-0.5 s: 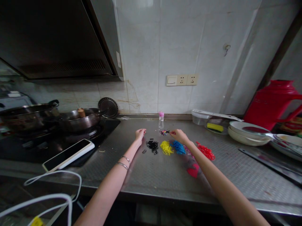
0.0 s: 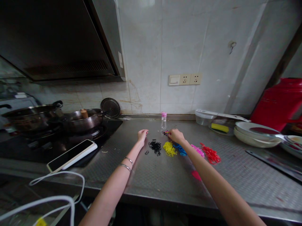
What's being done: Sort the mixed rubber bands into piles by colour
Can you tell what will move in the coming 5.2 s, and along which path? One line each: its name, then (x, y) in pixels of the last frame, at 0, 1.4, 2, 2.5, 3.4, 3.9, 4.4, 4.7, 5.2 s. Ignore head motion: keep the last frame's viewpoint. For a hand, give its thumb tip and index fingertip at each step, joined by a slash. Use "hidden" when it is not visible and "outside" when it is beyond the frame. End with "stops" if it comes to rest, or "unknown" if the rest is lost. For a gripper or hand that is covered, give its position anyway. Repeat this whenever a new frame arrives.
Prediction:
black rubber band: hidden hidden hidden (166, 133) (155, 140) hidden hidden hidden hidden
left hand: (148, 131)/(148, 131) (149, 132)/(150, 132) (162, 134)/(164, 135) (164, 133)/(165, 135) (155, 139)/(155, 140) (151, 130)/(151, 134) (150, 128)/(150, 133) (149, 127)/(149, 133) (148, 126)/(149, 132)
right hand: (169, 135)/(169, 136) (187, 138)/(185, 137) (188, 138)/(185, 137) (187, 138)/(185, 138) (187, 139)/(184, 138) (173, 134)/(171, 133) (167, 135)/(165, 132) (167, 133)/(166, 129) (168, 133)/(166, 127)

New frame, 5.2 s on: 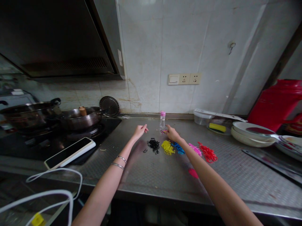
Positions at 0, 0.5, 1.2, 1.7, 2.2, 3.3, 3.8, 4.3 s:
left hand: (147, 125)/(148, 131) (147, 126)/(148, 132) (158, 131)/(158, 131) (163, 131)/(162, 133) (165, 129)/(164, 130) (150, 132)/(153, 129) stops
right hand: (166, 132)/(165, 126) (162, 135)/(159, 128) (178, 134)/(176, 127) (179, 133)/(177, 128) (185, 131)/(182, 127) (184, 134)/(181, 132) (166, 135)/(166, 136) (163, 133)/(163, 133)

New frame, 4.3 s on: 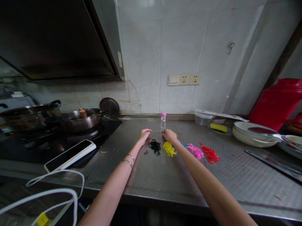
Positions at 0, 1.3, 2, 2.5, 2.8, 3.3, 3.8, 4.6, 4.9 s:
black rubber band: hidden hidden hidden (161, 132) (158, 131) (154, 140) hidden hidden hidden
left hand: (149, 134)/(153, 131) (150, 135)/(154, 134) (162, 132)/(161, 132) (159, 131)/(160, 133) (157, 130)/(158, 132) (153, 139)/(154, 139) (150, 135)/(151, 136) (147, 137)/(149, 136) (147, 137)/(149, 136)
right hand: (163, 134)/(164, 134) (188, 135)/(190, 136) (187, 133)/(187, 134) (186, 134)/(185, 133) (185, 135)/(185, 135) (185, 136)/(184, 137) (177, 135)/(173, 131) (172, 132)/(170, 130) (173, 131)/(169, 130)

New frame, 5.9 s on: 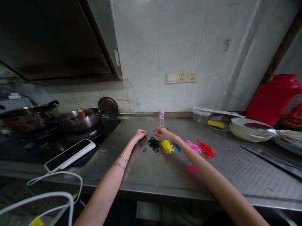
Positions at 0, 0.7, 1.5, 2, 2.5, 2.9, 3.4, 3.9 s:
blue rubber band: hidden hidden (166, 130) (166, 131) (185, 137) hidden hidden hidden
left hand: (146, 134)/(148, 134) (147, 135)/(149, 134) (166, 133)/(167, 134) (166, 132)/(166, 134) (183, 138)/(186, 139) (166, 126)/(167, 131) (151, 126)/(153, 131) (152, 127)/(153, 132)
right hand: (159, 135)/(154, 132) (178, 130)/(174, 129) (185, 131)/(182, 129) (187, 131)/(184, 129) (189, 130)/(186, 128) (187, 131)/(184, 130) (180, 133)/(177, 132) (169, 130)/(166, 129)

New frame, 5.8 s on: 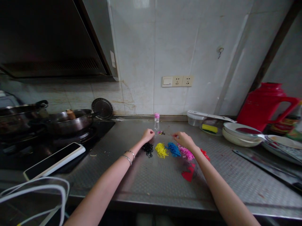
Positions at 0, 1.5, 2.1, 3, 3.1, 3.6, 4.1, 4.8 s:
yellow rubber band: (161, 132) (159, 142) hidden hidden hidden hidden hidden hidden
black rubber band: hidden hidden (163, 133) (160, 133) (158, 132) (147, 140) hidden hidden
left hand: (154, 133)/(155, 135) (158, 142)/(160, 143) (147, 136)/(148, 136) (143, 134)/(145, 134) (143, 134)/(145, 134) (144, 135)/(145, 135) (146, 137)/(147, 137) (161, 134)/(161, 135)
right hand: (175, 138)/(173, 137) (176, 137)/(174, 137) (171, 135)/(168, 134) (163, 133)/(160, 131) (160, 135)/(156, 132) (151, 141)/(145, 139) (173, 135)/(170, 133) (177, 136)/(174, 134)

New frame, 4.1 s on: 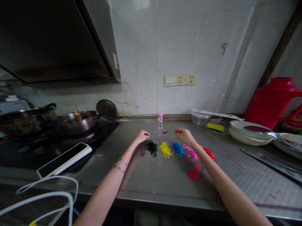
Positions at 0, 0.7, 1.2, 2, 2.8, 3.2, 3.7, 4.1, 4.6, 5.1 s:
black rubber band: (165, 132) (165, 132) (166, 133) (166, 134) (163, 132) (152, 137) hidden hidden hidden hidden
left hand: (150, 137)/(151, 137) (164, 134)/(165, 134) unknown
right hand: (177, 134)/(174, 132) (181, 135)/(178, 134) (180, 136)/(177, 135) (180, 137)/(176, 136) (178, 138)/(176, 137) (179, 138)/(176, 137) (175, 136)/(173, 134) (171, 132)/(167, 131) (169, 132)/(166, 133) (168, 131)/(165, 131)

